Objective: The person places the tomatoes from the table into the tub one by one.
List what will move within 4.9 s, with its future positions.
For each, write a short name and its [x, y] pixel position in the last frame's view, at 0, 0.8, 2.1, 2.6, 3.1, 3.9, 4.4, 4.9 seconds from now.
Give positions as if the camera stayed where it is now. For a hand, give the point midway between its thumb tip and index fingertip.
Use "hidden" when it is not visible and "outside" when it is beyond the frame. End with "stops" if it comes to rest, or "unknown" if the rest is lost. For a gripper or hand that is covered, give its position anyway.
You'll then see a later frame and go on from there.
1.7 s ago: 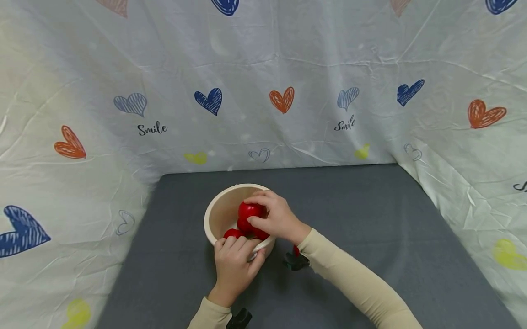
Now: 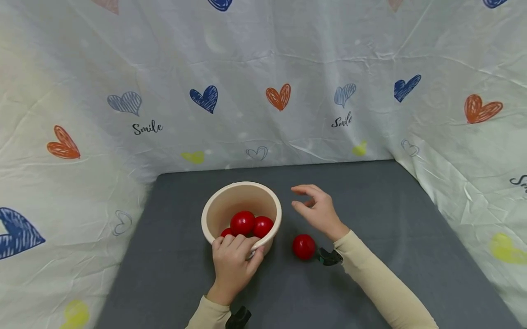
red tomato: [304, 247] [304, 247] [301, 247] [303, 240] [305, 209] [260, 203] [257, 224] [257, 229]
right hand: [276, 195] [299, 223] [285, 239] [286, 232] [289, 203] [243, 200] [239, 204] [244, 206]

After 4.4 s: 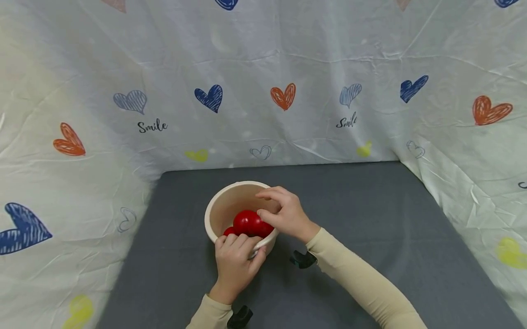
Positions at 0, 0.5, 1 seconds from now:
right hand: [242, 203] [248, 206] [274, 207]

